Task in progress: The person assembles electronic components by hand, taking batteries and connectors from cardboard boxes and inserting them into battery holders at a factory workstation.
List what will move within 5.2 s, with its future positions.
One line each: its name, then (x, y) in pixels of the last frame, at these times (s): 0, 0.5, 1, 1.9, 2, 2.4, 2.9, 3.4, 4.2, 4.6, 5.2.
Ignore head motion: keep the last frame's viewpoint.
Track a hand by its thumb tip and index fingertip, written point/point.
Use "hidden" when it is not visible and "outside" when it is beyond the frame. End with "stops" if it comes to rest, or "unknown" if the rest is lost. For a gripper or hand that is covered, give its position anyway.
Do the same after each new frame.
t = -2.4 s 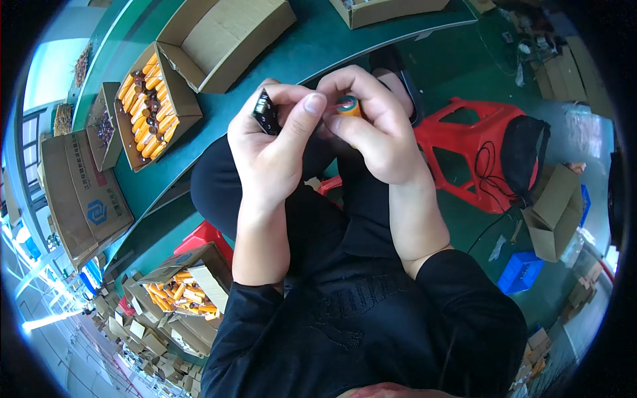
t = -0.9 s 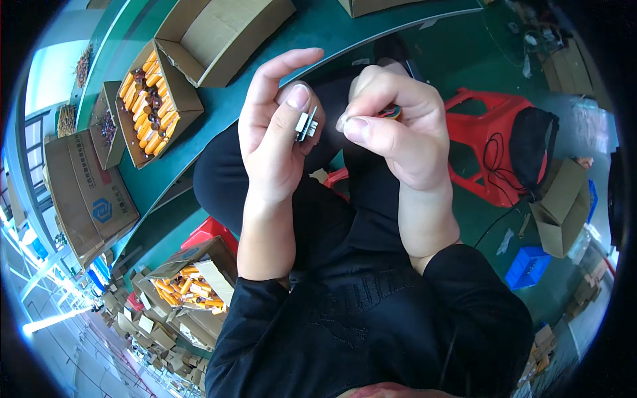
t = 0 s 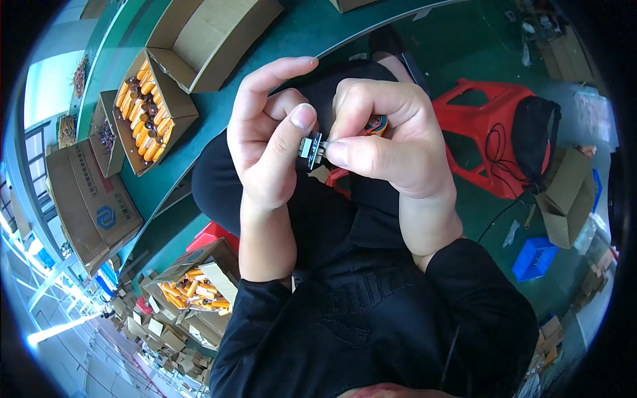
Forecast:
small black circuit board: (313, 150) (319, 147) (316, 135) (304, 106) (285, 106) (271, 113) (144, 252) (144, 308) (149, 117) hidden hidden
orange battery with wire: (375, 125) (377, 123) (368, 123) (386, 102) (366, 101) (365, 109) (382, 121) (213, 261) hidden hidden hidden
left hand: (307, 113)/(299, 60) (317, 115)/(316, 60) (318, 111)/(324, 63) (287, 86)/(297, 56) (276, 86)/(284, 60) (287, 112)/(287, 83) (115, 262)/(124, 237) (133, 308)/(139, 297) (156, 125)/(148, 110) (132, 110)/(126, 88) (135, 114)/(124, 89)
right hand: (341, 155)/(346, 155) (344, 150)/(347, 149) (340, 133)/(335, 138) (330, 107)/(331, 109) (324, 97)/(324, 99) (323, 108)/(322, 107) (446, 76)/(372, 35) (221, 255)/(210, 232) (294, 125)/(286, 136) (320, 103)/(313, 113) (326, 87)/(318, 96)

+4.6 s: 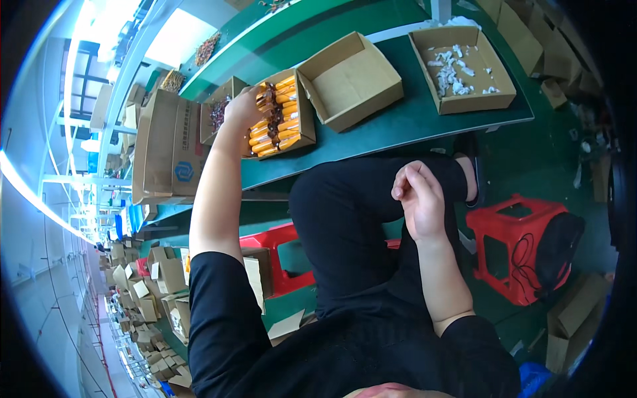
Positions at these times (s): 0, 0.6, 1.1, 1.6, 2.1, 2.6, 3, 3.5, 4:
small black circuit board: hidden hidden hidden (241, 93) (396, 117) (344, 81) (342, 81) (368, 107) (364, 108)
orange battery with wire: hidden hidden hidden hidden (416, 128) (365, 83) (368, 79) (395, 122) (419, 133)
orange battery with wire: hidden hidden hidden hidden (438, 139) (438, 131) (432, 108) stops
orange battery with wire: hidden hidden hidden hidden (435, 157) (430, 144) (412, 110) stops
left hand: (258, 105)/(260, 86) (256, 110)/(255, 85) (260, 109)/(256, 91) (263, 103)/(254, 88) (413, 147)/(414, 134) (364, 92)/(366, 87) (364, 90)/(364, 78) (396, 133)/(394, 99) (400, 139)/(400, 98)
right hand: (410, 169)/(403, 174) (416, 161)/(409, 165) (412, 160)/(405, 167) (410, 157)/(402, 158) (416, 140)/(418, 128) (436, 132)/(431, 121) (420, 123)/(414, 107) (423, 133)/(419, 122) (428, 138)/(414, 132)

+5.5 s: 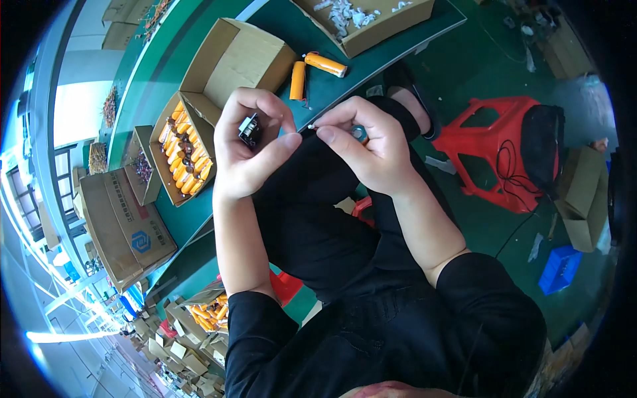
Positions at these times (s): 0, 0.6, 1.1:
small black circuit board: (250, 130) (289, 127) (304, 142)
orange battery with wire: (360, 135) (347, 184) (350, 182)
left hand: (288, 133)/(281, 110) (286, 107)/(302, 73) (298, 114)/(304, 71)
right hand: (323, 143)/(319, 128) (328, 141)/(321, 145) (330, 137)/(325, 143)

